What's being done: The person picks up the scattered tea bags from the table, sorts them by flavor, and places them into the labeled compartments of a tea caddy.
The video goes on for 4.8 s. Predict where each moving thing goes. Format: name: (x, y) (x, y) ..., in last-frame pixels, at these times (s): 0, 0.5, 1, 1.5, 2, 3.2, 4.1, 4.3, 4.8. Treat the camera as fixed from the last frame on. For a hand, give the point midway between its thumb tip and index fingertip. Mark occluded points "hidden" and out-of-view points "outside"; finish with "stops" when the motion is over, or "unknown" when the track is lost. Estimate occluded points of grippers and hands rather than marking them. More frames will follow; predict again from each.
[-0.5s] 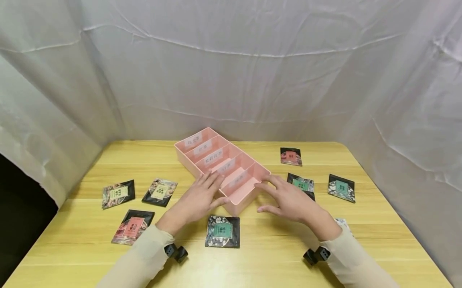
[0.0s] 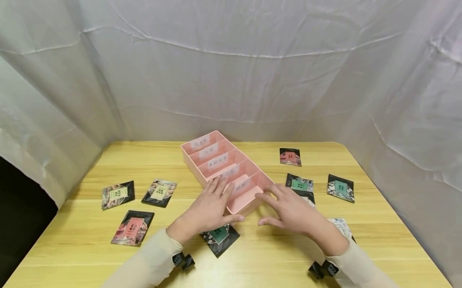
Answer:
pink tea caddy with labeled compartments: (227, 171) (230, 176) (230, 179) (234, 182) (240, 183) stops
green and black tea bag: (219, 235) (215, 240) (210, 242) (202, 246) (199, 246) stops
left hand: (239, 199) (240, 204) (236, 206) (228, 209) (226, 209) (217, 209) (207, 229) (208, 233) (206, 236)
right hand: (258, 208) (261, 214) (260, 197) (263, 207) (267, 214) stops

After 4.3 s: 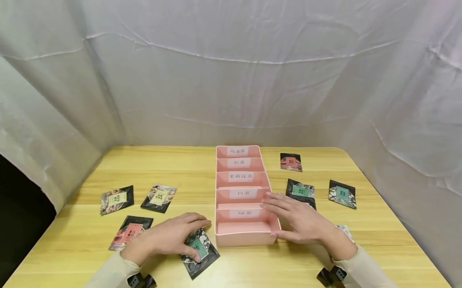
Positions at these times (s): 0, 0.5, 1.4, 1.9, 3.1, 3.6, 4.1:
green and black tea bag: (199, 253) (198, 252) (195, 230) (194, 222) (190, 195) (203, 173) (217, 166)
left hand: (208, 239) (206, 242) (201, 222) (198, 211) (187, 186) (200, 162) (217, 152)

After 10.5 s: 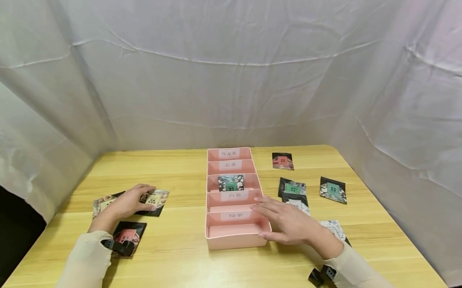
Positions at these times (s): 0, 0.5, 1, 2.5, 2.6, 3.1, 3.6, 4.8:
yellow and black tea bag: (153, 202) (151, 202) (150, 201) (161, 186) (165, 183) (177, 174) (187, 168) (205, 151)
left hand: (159, 197) (158, 196) (156, 193) (164, 174) (166, 172) (179, 164) (187, 158) (204, 142)

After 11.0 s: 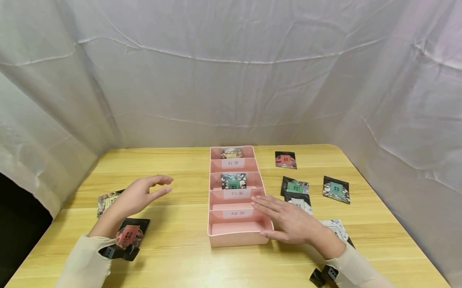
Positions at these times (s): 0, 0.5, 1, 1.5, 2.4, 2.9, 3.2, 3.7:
left hand: (174, 184) (164, 191) (159, 200) (153, 217) (145, 228) (148, 226) (148, 221) (152, 216)

